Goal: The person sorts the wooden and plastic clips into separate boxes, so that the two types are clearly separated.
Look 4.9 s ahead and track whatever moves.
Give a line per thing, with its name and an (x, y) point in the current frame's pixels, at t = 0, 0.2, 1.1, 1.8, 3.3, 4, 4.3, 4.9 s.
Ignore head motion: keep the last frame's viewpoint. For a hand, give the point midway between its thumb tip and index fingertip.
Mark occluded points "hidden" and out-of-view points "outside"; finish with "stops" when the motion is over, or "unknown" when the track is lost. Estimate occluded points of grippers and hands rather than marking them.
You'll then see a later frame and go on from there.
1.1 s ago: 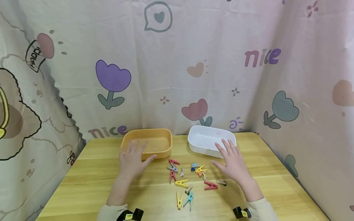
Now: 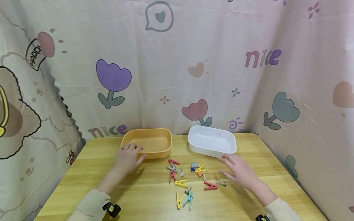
red plastic clothespin: (211, 186) (211, 186) (210, 186) (209, 186) (182, 141) (167, 127) (161, 127) (161, 139)
right hand: (217, 167) (218, 175) (213, 189) (212, 189) (183, 142) (167, 129) (161, 129) (160, 130)

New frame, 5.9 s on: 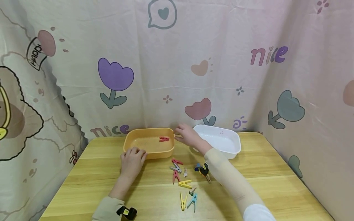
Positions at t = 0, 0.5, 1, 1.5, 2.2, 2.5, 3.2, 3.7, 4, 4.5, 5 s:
red plastic clothespin: (177, 162) (177, 162) (177, 162) (177, 162) (177, 160) (176, 156) (174, 148) (168, 142) (166, 141) stops
right hand: (170, 137) (176, 151) (176, 163) (177, 165) (178, 161) (178, 156) (174, 147) (168, 141) (165, 139) (165, 138) (163, 137)

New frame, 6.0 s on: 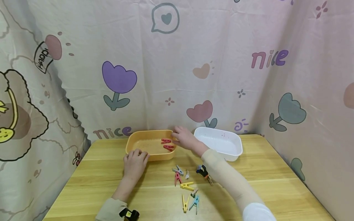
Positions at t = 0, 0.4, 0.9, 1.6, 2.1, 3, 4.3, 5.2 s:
red plastic clothespin: (178, 178) (178, 178) (178, 178) (178, 178) (177, 179) (175, 180) (170, 156) (161, 144)
right hand: (168, 141) (170, 149) (173, 163) (177, 179) (177, 184) (175, 182) (170, 157) (161, 144)

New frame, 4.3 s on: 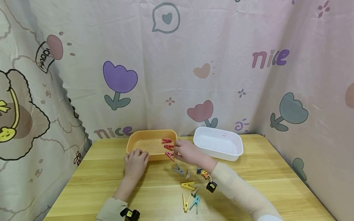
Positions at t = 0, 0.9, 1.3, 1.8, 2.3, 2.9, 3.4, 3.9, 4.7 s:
red plastic clothespin: (170, 156) (162, 144) (161, 138) (161, 134) (160, 133) (159, 141) stops
right hand: (170, 157) (162, 144) (160, 138) (160, 135) (158, 134) (159, 133) (161, 135) (165, 139) (172, 150)

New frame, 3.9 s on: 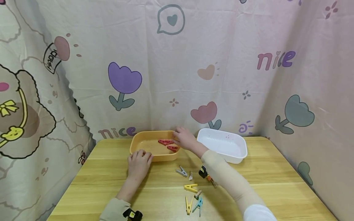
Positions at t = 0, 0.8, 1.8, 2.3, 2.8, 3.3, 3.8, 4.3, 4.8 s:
yellow plastic clothespin: (190, 188) (190, 188) (190, 188) (190, 188) (190, 188) (190, 187) (187, 181) (184, 169) (179, 157)
right hand: (169, 140) (176, 151) (185, 173) (187, 183) (190, 188) (190, 187) (187, 181) (184, 169) (179, 157)

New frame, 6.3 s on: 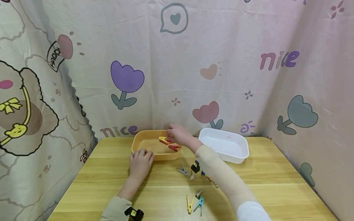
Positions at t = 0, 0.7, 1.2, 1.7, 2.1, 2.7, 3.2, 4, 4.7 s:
yellow plastic clothespin: (164, 141) (160, 140) (163, 148) stops
right hand: (163, 139) (159, 140) (159, 138) (163, 139) (169, 146) (177, 163) (181, 182) (189, 203) (186, 202)

